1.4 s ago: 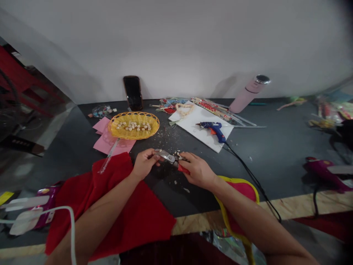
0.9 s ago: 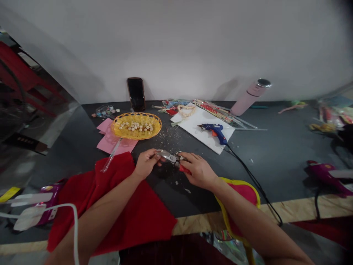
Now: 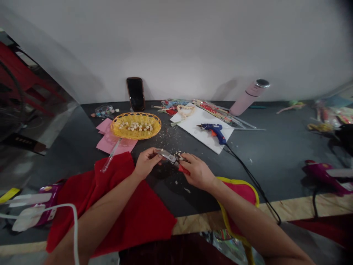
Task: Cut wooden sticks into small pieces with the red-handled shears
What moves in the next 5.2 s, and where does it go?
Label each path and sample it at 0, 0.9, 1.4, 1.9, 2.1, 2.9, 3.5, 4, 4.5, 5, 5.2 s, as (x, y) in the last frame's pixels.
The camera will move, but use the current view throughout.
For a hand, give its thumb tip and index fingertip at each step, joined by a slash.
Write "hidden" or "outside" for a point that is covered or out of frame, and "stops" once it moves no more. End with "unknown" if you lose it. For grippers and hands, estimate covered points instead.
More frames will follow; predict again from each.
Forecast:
left hand: (163, 154)/(162, 156) (163, 156)/(164, 156) (162, 154)/(163, 157) (162, 154)/(164, 157) (162, 154)/(164, 157) (162, 155)/(163, 157) (163, 154)/(163, 156) (163, 155)/(165, 157) (162, 156)/(165, 161) stops

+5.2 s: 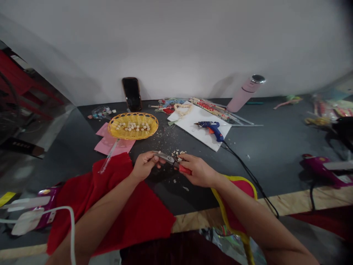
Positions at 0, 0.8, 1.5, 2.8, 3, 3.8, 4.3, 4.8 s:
right hand: (184, 171)/(180, 172) (185, 171)/(178, 168) (184, 169)/(176, 165) (184, 172)/(178, 170) (183, 171)/(176, 166) stops

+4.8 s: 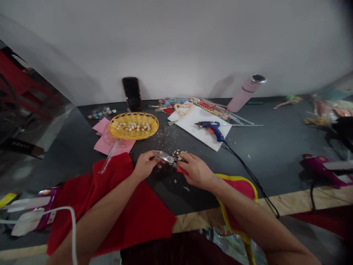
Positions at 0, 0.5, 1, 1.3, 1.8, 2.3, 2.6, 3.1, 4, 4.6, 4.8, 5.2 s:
red-handled shears: (174, 162) (176, 158) (203, 146) (202, 150) stops
short wooden stick: (158, 154) (157, 151) (161, 153) (167, 158) (171, 164) (172, 169) (173, 170) (167, 160) (164, 156) (167, 157) stops
left hand: (162, 157)/(164, 158) (159, 153)/(161, 156) (162, 155)/(164, 156) (167, 160)/(168, 160) (169, 167)/(173, 167) (172, 168)/(170, 180) (171, 169)/(171, 183) (167, 161)/(169, 164) (164, 156)/(166, 155) (166, 157)/(168, 158) stops
right hand: (184, 170)/(177, 166) (186, 167)/(179, 162) (203, 155)/(206, 148) (199, 154)/(201, 152) (172, 165)/(175, 174) (173, 169)/(175, 179) (178, 169)/(178, 180) (179, 159)/(175, 159) (184, 155)/(177, 155) (185, 155)/(178, 154) (185, 153)/(178, 151) (176, 159)/(172, 158)

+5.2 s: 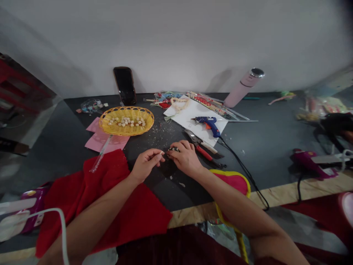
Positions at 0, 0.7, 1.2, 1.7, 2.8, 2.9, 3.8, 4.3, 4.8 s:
short wooden stick: (163, 153) (166, 156) (166, 160) (166, 160) (166, 164) (166, 164) (166, 164) (167, 167) (167, 166)
left hand: (162, 155)/(164, 154) (166, 159)/(168, 161) (166, 163)/(167, 167) (166, 163)/(168, 169) (166, 164)/(165, 172) (166, 165)/(165, 172) (166, 164)/(166, 171) (168, 167)/(167, 174) (168, 168)/(167, 174)
right hand: (172, 156)/(168, 155) (172, 158)/(167, 158) (171, 160)/(166, 158) (170, 162)/(165, 161) (170, 165)/(167, 167) (170, 166)/(167, 167) (172, 160)/(170, 162) (170, 163)/(170, 166) (170, 163)/(170, 166)

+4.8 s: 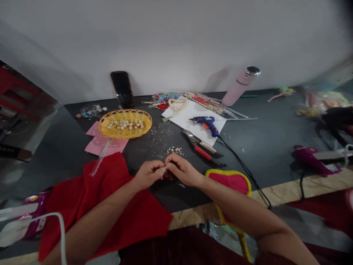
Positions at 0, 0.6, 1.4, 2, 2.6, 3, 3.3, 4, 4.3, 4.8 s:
short wooden stick: (165, 168) (166, 167) (166, 163) (165, 164) (165, 164) (160, 159) (148, 147) stops
left hand: (166, 169)/(166, 175) (167, 170)/(166, 177) (165, 166)/(166, 165) (164, 165)/(165, 167) (164, 166)/(163, 170) (158, 159)/(157, 163) (148, 148)/(148, 152) (149, 150)/(150, 154) (152, 151)/(152, 156) (149, 149)/(148, 154)
right hand: (168, 164)/(168, 167) (167, 167)/(169, 173) (168, 161)/(171, 168) (167, 162)/(169, 168) (167, 163)/(169, 168) (171, 160)/(170, 162) (172, 157)/(169, 159) (183, 156)/(179, 152) (203, 153)/(202, 148) (196, 149)/(198, 149)

